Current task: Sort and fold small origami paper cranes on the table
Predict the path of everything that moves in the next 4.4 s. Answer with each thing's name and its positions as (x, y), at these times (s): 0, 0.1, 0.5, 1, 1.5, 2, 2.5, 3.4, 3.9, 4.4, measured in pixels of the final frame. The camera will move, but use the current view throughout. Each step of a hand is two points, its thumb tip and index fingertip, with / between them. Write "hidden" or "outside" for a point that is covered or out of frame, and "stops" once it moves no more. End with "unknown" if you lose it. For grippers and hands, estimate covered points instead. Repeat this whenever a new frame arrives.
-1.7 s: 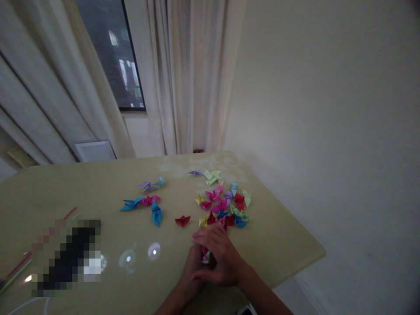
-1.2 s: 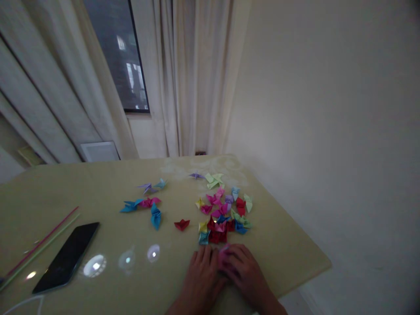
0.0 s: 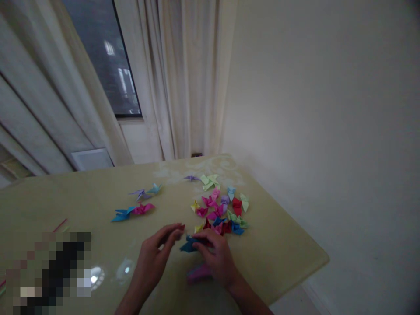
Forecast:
blue paper crane: (189, 244) (200, 234) (225, 202) (198, 195) stops
blue paper crane: (122, 214) (122, 214) (134, 216) (146, 216) (160, 221) (242, 199) (249, 211) stops
magenta paper crane: (142, 209) (142, 209) (142, 209) (142, 209) (142, 209) (152, 206) (157, 215) (175, 224) (188, 195) (202, 201)
left hand: (176, 229)/(179, 224) (157, 216)/(159, 211) (136, 222)/(132, 218) (141, 216)/(141, 213) (156, 230)/(160, 223) (150, 218)/(152, 209) (153, 219)/(155, 215) (166, 229)/(170, 229) (149, 204)/(138, 195) (141, 197)/(140, 200)
right hand: (193, 242)/(192, 237) (207, 232)/(205, 228) (224, 206)/(223, 196) (199, 193)/(194, 184) (160, 222)/(163, 222) (247, 205)/(246, 203) (254, 215)/(252, 214) (173, 239)/(171, 224) (189, 191)/(188, 192) (209, 190)/(203, 191)

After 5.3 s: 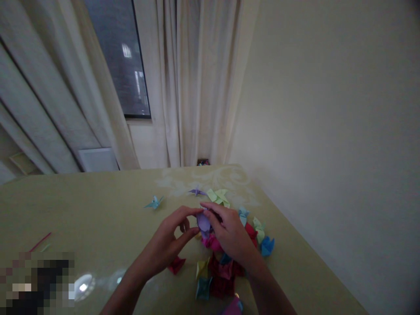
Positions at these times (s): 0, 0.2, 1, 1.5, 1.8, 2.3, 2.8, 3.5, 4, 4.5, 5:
stack of folded paper planes: (233, 308) (233, 308) (233, 308) (233, 308) (233, 308) (233, 308) (233, 308) (233, 308) (233, 308) (230, 313) outside
lavender paper crane: (204, 221) (202, 220) (212, 206) (213, 228) (213, 228) hidden hidden hidden hidden hidden hidden
light blue paper crane: (155, 203) (155, 203) (154, 202) (163, 208) (185, 206) (206, 245) outside (241, 293) (240, 231) (242, 236) (243, 237)
left hand: (197, 228)/(201, 211) (200, 229)/(200, 214) (165, 209)/(164, 200) (163, 213)/(164, 212) (182, 214)/(173, 213) (194, 258)/(198, 238) outside outside/(201, 302) (205, 314)/(209, 306) (208, 311)/(210, 296) outside/(222, 303)
right hand: (205, 211)/(197, 205) (206, 209)/(201, 199) (216, 208)/(213, 199) (220, 220)/(213, 209) (207, 208)/(202, 197) (239, 241)/(211, 243) outside (249, 312)/(243, 295) (249, 240)/(245, 231) (250, 246)/(245, 237) (255, 245)/(251, 236)

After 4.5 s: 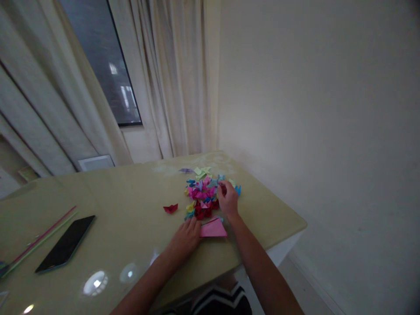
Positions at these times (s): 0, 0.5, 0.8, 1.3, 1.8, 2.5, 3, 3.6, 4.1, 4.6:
stack of folded paper planes: (211, 229) (213, 234) (198, 199) (196, 217) (195, 214) (187, 182) (198, 168) (199, 150) (196, 143) (186, 144)
left hand: (197, 234)/(199, 228) (197, 233)/(206, 225) (198, 208)/(193, 196) (191, 221)/(191, 219) (191, 219)/(193, 213) (188, 188)/(186, 185) (196, 169)/(198, 170) (197, 149)/(195, 156) (197, 142)/(194, 144) (188, 150)/(185, 155)
right hand: (220, 186)/(218, 183) (222, 183)/(221, 182) (222, 197)/(211, 183) (186, 234)/(195, 202) (190, 215)/(188, 207) (246, 178)/(248, 176) (246, 184)/(249, 180) (245, 184)/(247, 181) stops

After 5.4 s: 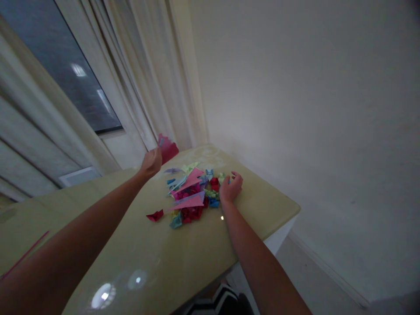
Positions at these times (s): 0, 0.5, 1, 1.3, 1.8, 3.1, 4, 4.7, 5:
stack of folded paper planes: (166, 149) (188, 143) (191, 186) (191, 186) (189, 188) hidden hidden hidden hidden
pile of colorful origami: (192, 195) (192, 195) (192, 195) (192, 194) (187, 195) (179, 197) (176, 199) (160, 188) (170, 204)
left hand: (161, 148)/(165, 156) (180, 146)/(183, 156) (180, 161)/(183, 165) (175, 200)/(165, 193) (194, 191)/(183, 174) (185, 207)/(187, 182) unknown
right hand: (229, 177)/(232, 173) (229, 177)/(232, 173) (227, 175)/(230, 172) (217, 172)/(218, 171) (186, 175)/(189, 173) (186, 201)/(181, 181) (189, 208)/(185, 180) (183, 177)/(182, 173) (185, 197)/(186, 176)

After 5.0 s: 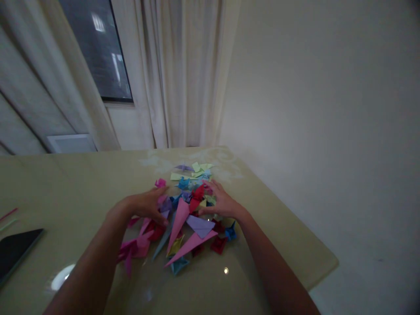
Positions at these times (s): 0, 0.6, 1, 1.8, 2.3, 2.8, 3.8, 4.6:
pile of colorful origami: (186, 219) (189, 216) (186, 219) (194, 227) (193, 227) (184, 229) (183, 196) (179, 212)
left hand: (160, 221)/(167, 189) (190, 184)/(189, 164) (175, 194)/(174, 171) (197, 224)/(194, 190) (166, 223)/(164, 203) outside/(191, 253) (179, 245)/(167, 203) (180, 241)/(164, 204)
right hand: (199, 210)/(203, 181) (200, 189)/(202, 178) (200, 190)/(198, 183) (185, 202)/(183, 194) (197, 195)/(196, 182) (205, 292)/(196, 232) (183, 163)/(187, 164) (196, 185)/(199, 184)

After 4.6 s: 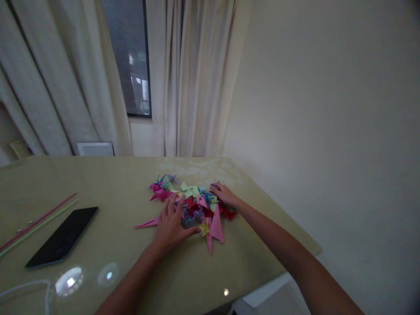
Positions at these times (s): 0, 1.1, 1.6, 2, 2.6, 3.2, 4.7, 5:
pile of colorful origami: (194, 205) (174, 196) (179, 200) (179, 200) (180, 202) (179, 207) (173, 205) (172, 205)
left hand: (196, 225)/(184, 196) (170, 198)/(157, 186) (172, 204)/(153, 185) (171, 204)/(156, 187) (165, 199)/(152, 185) (167, 200)/(157, 192) (211, 255)/(215, 229) (199, 235)/(200, 235)
right hand: (208, 185)/(209, 185) (178, 175)/(179, 171) (183, 183)/(180, 169) (184, 181)/(181, 167) (183, 180)/(180, 168) (168, 195)/(168, 195) (220, 209)/(218, 199) (197, 211)/(199, 196)

